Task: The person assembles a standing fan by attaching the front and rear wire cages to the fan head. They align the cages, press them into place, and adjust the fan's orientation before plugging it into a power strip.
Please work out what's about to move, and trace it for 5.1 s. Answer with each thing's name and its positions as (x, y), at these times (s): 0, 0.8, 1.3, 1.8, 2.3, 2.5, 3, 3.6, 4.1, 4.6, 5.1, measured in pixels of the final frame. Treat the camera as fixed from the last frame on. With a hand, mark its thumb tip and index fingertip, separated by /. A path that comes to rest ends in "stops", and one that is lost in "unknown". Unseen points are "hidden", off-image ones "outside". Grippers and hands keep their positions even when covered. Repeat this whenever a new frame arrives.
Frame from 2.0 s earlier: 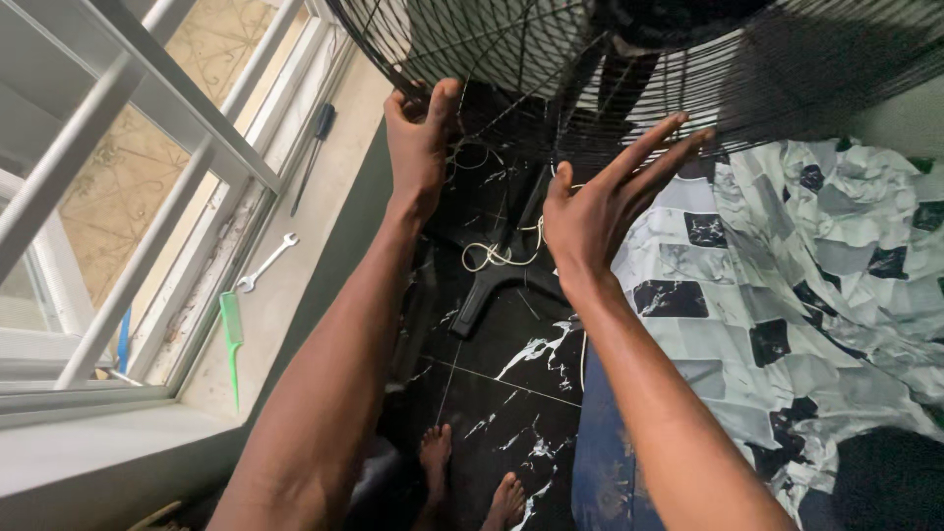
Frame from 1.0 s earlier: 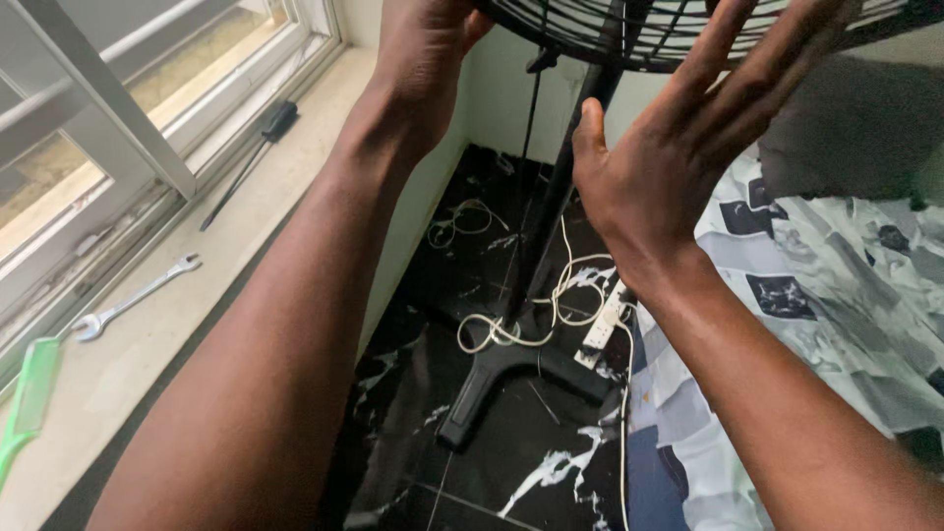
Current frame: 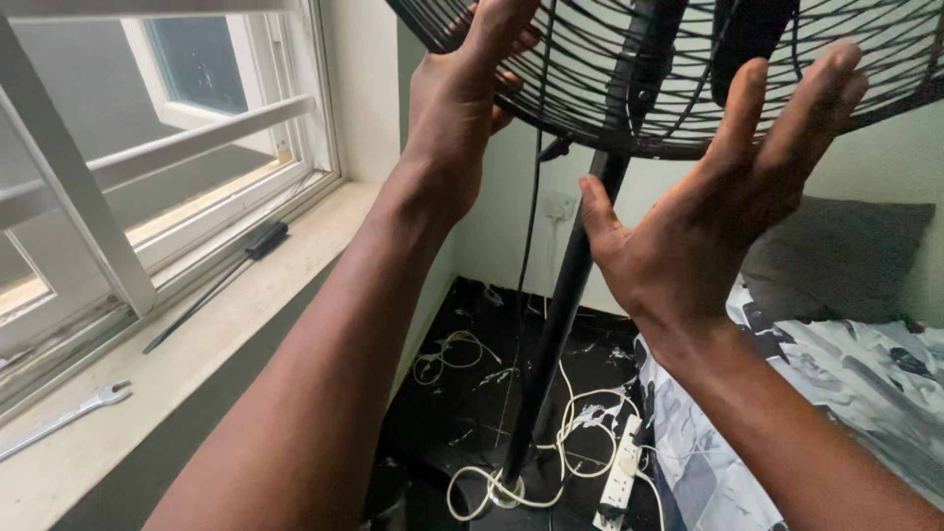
black standing fan with wire cage: (664, 62) (689, 83) (680, 88) (665, 90) (648, 92) (649, 91) (649, 98) (652, 104) (650, 104) (675, 53) (686, 25)
left hand: (514, 12)/(528, 45) (553, 67)/(544, 43) (574, 80)/(563, 66) (541, 85)/(537, 81) (522, 87)/(522, 80) (517, 87)/(519, 75) (508, 101)/(513, 79) (514, 103)/(523, 58) (513, 107)/(517, 44) (512, 80)/(504, 26) (489, 13)/outside
right hand: (617, 210)/(751, 135) (551, 217)/(737, 168) (552, 196)/(741, 156) (561, 226)/(693, 167) (561, 229)/(666, 155) (563, 233)/(647, 154) (566, 240)/(626, 171) (568, 231)/(649, 155) (585, 254)/(709, 244) (562, 241)/(662, 213) (568, 173)/(753, 124)

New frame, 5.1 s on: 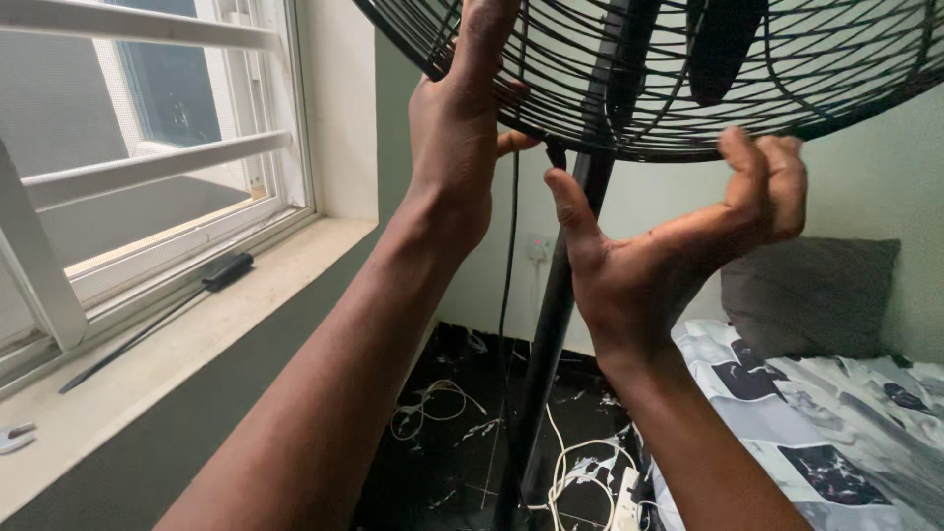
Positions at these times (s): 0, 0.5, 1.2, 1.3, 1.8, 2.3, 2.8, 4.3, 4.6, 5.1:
black standing fan with wire cage: (656, 66) (648, 67) (655, 76) (657, 90) (637, 144) (612, 214) (593, 243) (535, 343) (508, 334) (439, 389)
left hand: (486, 51)/(514, 16) (488, 37)/(525, 34) (511, 99)/(510, 68) (514, 120)/(519, 102) (482, 265)/(478, 252) (411, 248)/(307, 232) (403, 277)/(335, 241) (543, 390)/(481, 340) (554, 425)/(525, 362) (492, 510)/(446, 459)
right hand: (559, 200)/(723, 149) (576, 181)/(655, 78) (594, 228)/(630, 174) (593, 249)/(624, 195) (563, 367)/(559, 319) (766, 246)/(861, 205) (752, 254)/(830, 219) (687, 371)/(690, 368) (727, 331)/(716, 333) (542, 337)/(529, 345)

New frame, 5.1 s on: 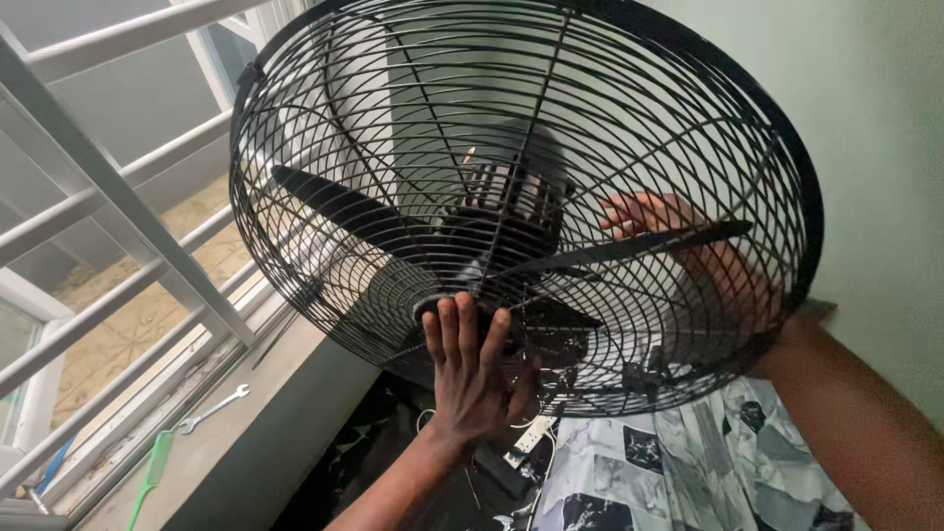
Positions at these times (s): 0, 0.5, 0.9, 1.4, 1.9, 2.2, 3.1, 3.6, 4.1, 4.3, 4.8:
black standing fan with wire cage: (501, 243) (423, 262) (439, 265) (595, 238) (683, 196) stops
left hand: (532, 361)/(495, 310) (468, 405)/(411, 359) (480, 395)/(427, 350) (538, 320)/(540, 262) (589, 267)/(583, 208) (572, 219)/(552, 207) (534, 245)/(517, 250) (565, 380)/(543, 347) (533, 479)/(539, 416) (525, 506)/(532, 446) outside/(507, 514)
right hand: (622, 205)/(604, 212) (552, 206)/(525, 221) (577, 205)/(538, 220) (917, 202)/(865, 204) (704, 234)/(723, 223) (730, 251)/(691, 253) (709, 294)/(664, 292) (655, 366)/(650, 363) (617, 484)/(651, 452) (607, 516)/(641, 482) outside

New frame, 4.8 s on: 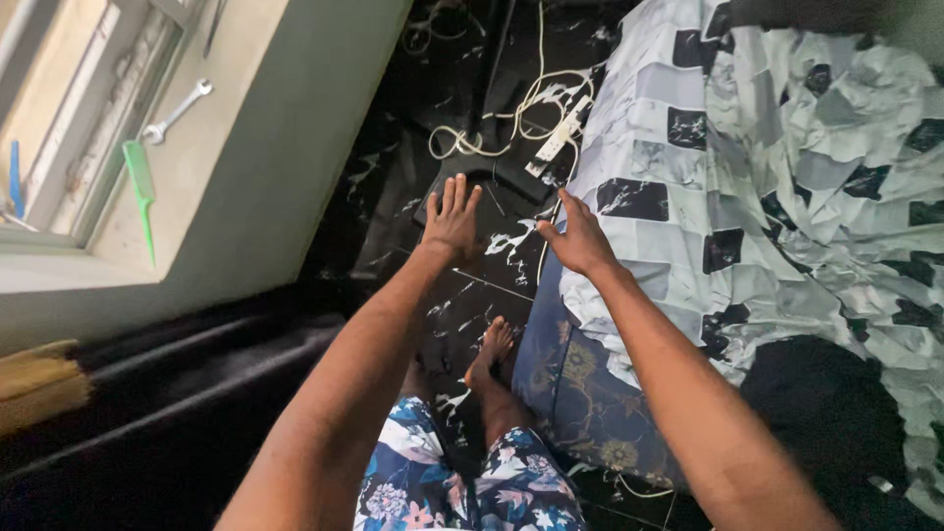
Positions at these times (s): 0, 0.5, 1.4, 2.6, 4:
black power plug: (540, 162) (540, 162) (540, 162) (547, 111) (550, 143)
left hand: (488, 247)/(476, 187) (475, 248)/(470, 194) (523, 192)/(522, 141) (537, 204)/(538, 136) (538, 207)/(538, 151)
right hand: (541, 228)/(566, 190) (532, 216)/(554, 181) (562, 136)/(567, 109) (567, 138)/(583, 110) (552, 156)/(562, 131)

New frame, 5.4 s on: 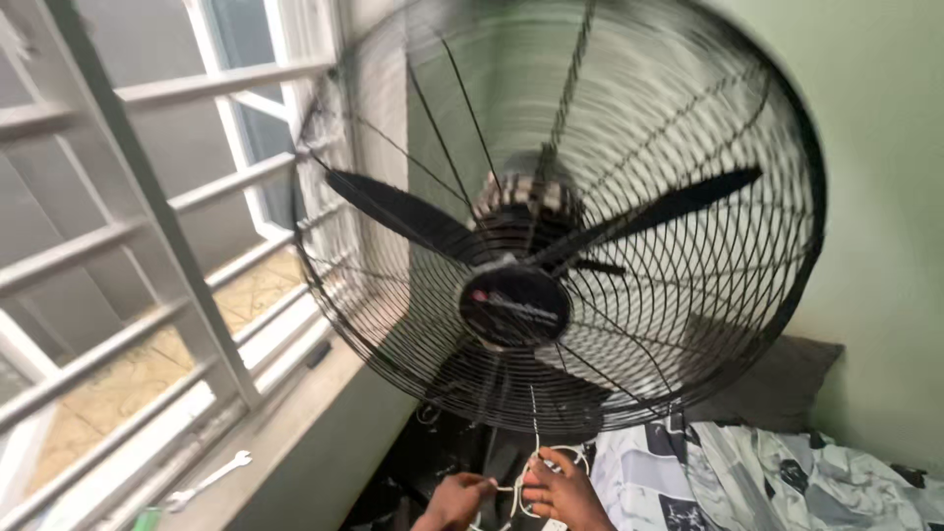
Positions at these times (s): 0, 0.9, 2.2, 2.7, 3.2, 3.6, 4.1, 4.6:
left hand: (492, 484)/(488, 486) (484, 292)/(506, 303) (456, 251)/(485, 262) (457, 248)/(485, 260) (529, 285)/(504, 238) (526, 324)/(517, 251) (517, 325)/(505, 255) (520, 304)/(497, 246)
right hand: (537, 461)/(539, 456) (618, 306)/(583, 313) (664, 289)/(629, 297) (664, 286)/(631, 295) (576, 289)/(607, 261) (554, 308)/(581, 267) (552, 318)/(577, 271) (569, 296)/(607, 266)

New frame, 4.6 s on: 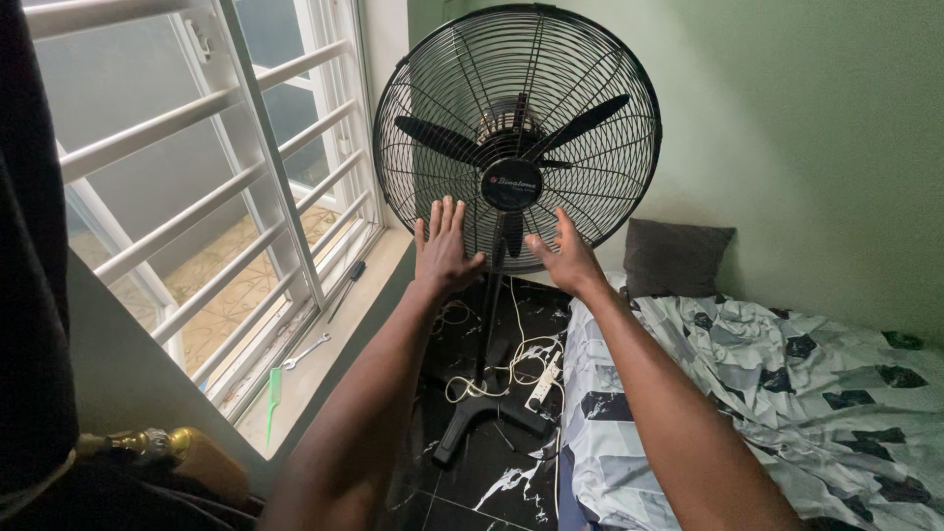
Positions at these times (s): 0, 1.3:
left hand: (483, 253)/(454, 198) (365, 151)/(389, 136)
right hand: (528, 239)/(563, 206) (693, 154)/(655, 151)

